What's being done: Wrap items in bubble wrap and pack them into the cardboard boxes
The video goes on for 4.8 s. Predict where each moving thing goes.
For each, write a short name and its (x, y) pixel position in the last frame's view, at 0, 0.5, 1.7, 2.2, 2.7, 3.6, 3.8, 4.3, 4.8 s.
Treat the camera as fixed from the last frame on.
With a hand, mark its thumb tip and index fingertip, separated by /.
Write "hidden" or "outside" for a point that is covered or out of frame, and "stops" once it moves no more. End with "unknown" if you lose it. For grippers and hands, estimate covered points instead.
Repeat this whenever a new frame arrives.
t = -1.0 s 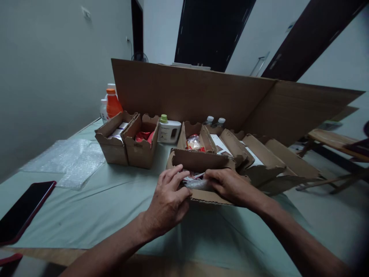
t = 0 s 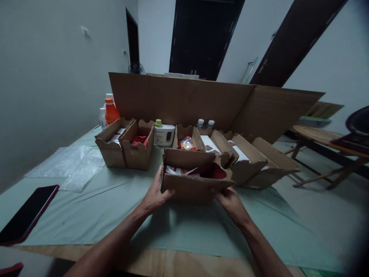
rolled bubble wrap: hidden hidden hidden hidden (160, 173) (162, 170) (163, 170) (158, 143) (158, 143)
cardboard box with maroon and white packets: (195, 179) (167, 167) (164, 193) (170, 181) (172, 175) (170, 174) (170, 173) (162, 151) (164, 146)
left hand: (175, 187)/(164, 164) (143, 182)/(132, 162) (138, 190)/(138, 170) (161, 200)/(149, 182) (162, 208)/(157, 180) (160, 212)/(162, 188) (156, 209)/(157, 186) (149, 174)/(151, 172) (152, 168)/(153, 171)
right hand: (211, 186)/(210, 182) (187, 181)/(188, 179) (189, 216)/(193, 197) (186, 198)/(183, 191) (182, 202)/(182, 196) (184, 202)/(182, 198) (182, 204)/(181, 199) (182, 202)/(179, 197) (182, 202)/(178, 198)

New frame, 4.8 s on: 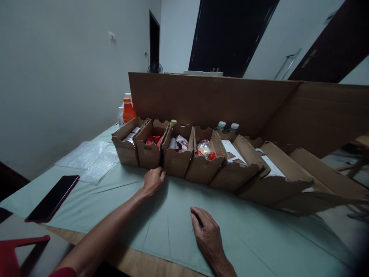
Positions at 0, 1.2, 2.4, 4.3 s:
cardboard box with red packets: (152, 145) (158, 197) (208, 187) (207, 187)
bubble wrap sheet: (100, 165) (100, 165) (100, 165) (133, 215)
left hand: (163, 172)/(164, 174) (211, 247)/(214, 245) (177, 194)/(173, 177) (157, 225)/(160, 223)
right hand: (194, 214)/(189, 208) (200, 211)/(195, 205) (217, 207)/(220, 202) (162, 238)/(172, 214)

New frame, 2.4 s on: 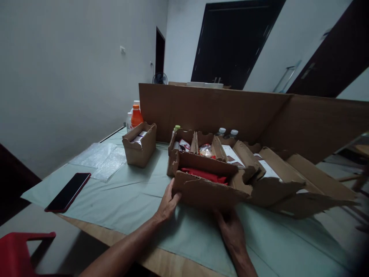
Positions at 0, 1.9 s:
bubble wrap sheet: (110, 165) (142, 208)
left hand: (180, 192)/(177, 177) (162, 218)/(164, 217)
right hand: (216, 205)/(220, 202) (167, 231)/(175, 211)

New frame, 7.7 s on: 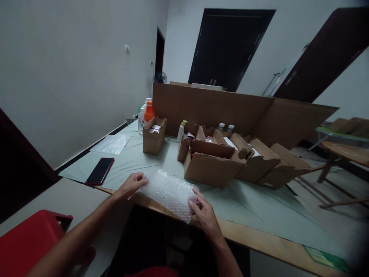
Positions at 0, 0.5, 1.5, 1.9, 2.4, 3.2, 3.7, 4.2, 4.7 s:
bubble wrap sheet: (180, 182) (176, 183) (169, 186) (169, 186) (174, 195) (168, 180) (165, 179) (168, 185) (170, 186)
bubble wrap sheet: (168, 195) (168, 180) (168, 186) (169, 187) (174, 196) (168, 181) (165, 180) (168, 186) (169, 187)
left hand: (149, 181)/(143, 183) (151, 168)/(148, 171) (149, 171)/(147, 167) (150, 177)/(150, 169) (161, 173)/(165, 167) (163, 194)/(165, 189) (160, 193)/(159, 177) (161, 199)/(164, 189) (165, 196)/(165, 184)
right hand: (188, 201)/(188, 203) (185, 185)/(187, 191) (186, 185)/(187, 181) (183, 187)/(185, 186) (182, 201)/(182, 186) (193, 190)/(186, 190) (175, 194)/(166, 187) (177, 195)/(172, 189) (175, 195)/(170, 189)

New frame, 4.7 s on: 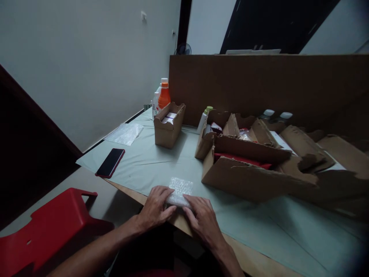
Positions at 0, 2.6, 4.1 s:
bubble wrap sheet: (180, 193) (269, 154) (221, 161)
bubble wrap sheet: (180, 193) (269, 154) (221, 161)
left hand: (173, 204)/(175, 190) (218, 169)/(213, 143) (211, 177)/(202, 154)
right hand: (186, 205)/(181, 196) (277, 150)/(269, 155) (362, 197)/(361, 199)

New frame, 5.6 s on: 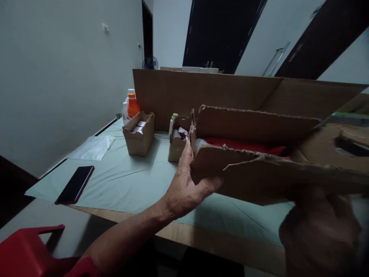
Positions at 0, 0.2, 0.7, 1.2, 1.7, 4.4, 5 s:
cardboard box with red packets: (257, 162) (222, 162) (148, 169) (145, 157) (160, 143) (161, 132) (161, 132)
bubble wrap sheet: (201, 145) (179, 151) (131, 174) (144, 170) hidden hidden hidden
bubble wrap sheet: (201, 145) (179, 151) (131, 174) (144, 170) hidden hidden hidden
bubble wrap sheet: (92, 148) (92, 148) (92, 148) (92, 148) (92, 148) (96, 145) (112, 150)
left hand: (221, 174)/(205, 142) (193, 178)/(181, 152) (144, 189)/(130, 175) (151, 190)/(136, 177) (170, 165)/(157, 153) (111, 153)/(107, 150) (114, 168)/(115, 169)

